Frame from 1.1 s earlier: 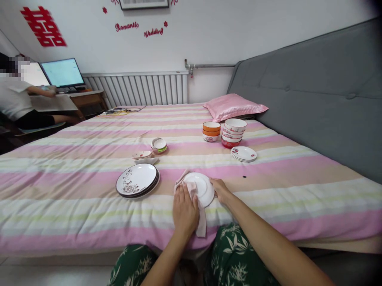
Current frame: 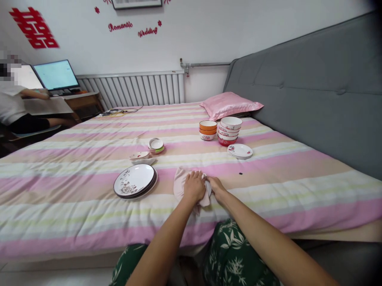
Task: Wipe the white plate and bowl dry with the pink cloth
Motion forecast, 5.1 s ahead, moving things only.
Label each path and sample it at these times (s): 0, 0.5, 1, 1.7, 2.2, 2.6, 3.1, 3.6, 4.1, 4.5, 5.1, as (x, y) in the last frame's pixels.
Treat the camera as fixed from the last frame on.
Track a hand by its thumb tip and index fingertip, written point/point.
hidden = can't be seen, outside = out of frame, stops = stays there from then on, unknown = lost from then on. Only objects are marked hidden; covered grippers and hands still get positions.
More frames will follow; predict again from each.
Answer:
white plate: (199, 186) (198, 186) (197, 186) (196, 188) (197, 186) (209, 169) (177, 162) (156, 180) (158, 182) (165, 181) (159, 181)
pink cloth: (190, 189) (193, 190) (190, 193) (189, 196) (189, 196) (193, 197) (193, 200) (193, 200) (191, 199) (189, 185) (178, 179)
left hand: (204, 178)/(203, 173) (197, 173)/(197, 173) (189, 175)/(189, 173) (183, 185)/(183, 180) (184, 187)/(183, 178) (191, 192)/(189, 182) (154, 180)/(164, 170) (154, 182)/(146, 177) (159, 183)/(153, 181) (168, 186)/(166, 184) (164, 187)/(166, 185)

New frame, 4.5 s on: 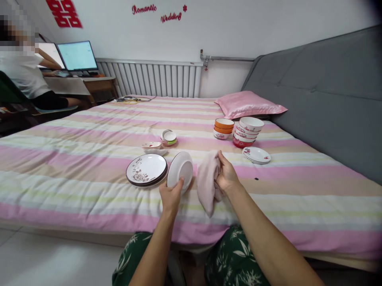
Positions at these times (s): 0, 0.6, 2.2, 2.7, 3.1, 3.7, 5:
white plate: (180, 172) (174, 172) (179, 171) (198, 168) (192, 176) (188, 175) (187, 177)
pink cloth: (208, 180) (199, 173) (191, 198) (213, 189) (205, 163) (221, 185) hidden
left hand: (184, 178)/(180, 176) (178, 179)/(180, 177) (178, 175)/(169, 168) (189, 178)/(191, 174) (188, 178)/(180, 165) stops
right hand: (218, 150)/(212, 157) (166, 181)/(164, 168) (203, 168)/(192, 168) (221, 153)/(214, 159) (200, 157)/(201, 165) (192, 159)/(193, 164) (187, 167)/(187, 159)

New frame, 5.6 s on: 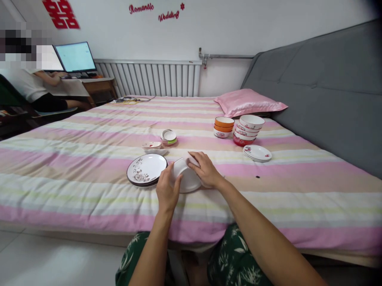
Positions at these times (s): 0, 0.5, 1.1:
right hand: (189, 163)/(187, 154) (202, 171)/(199, 166) (201, 176)/(200, 172)

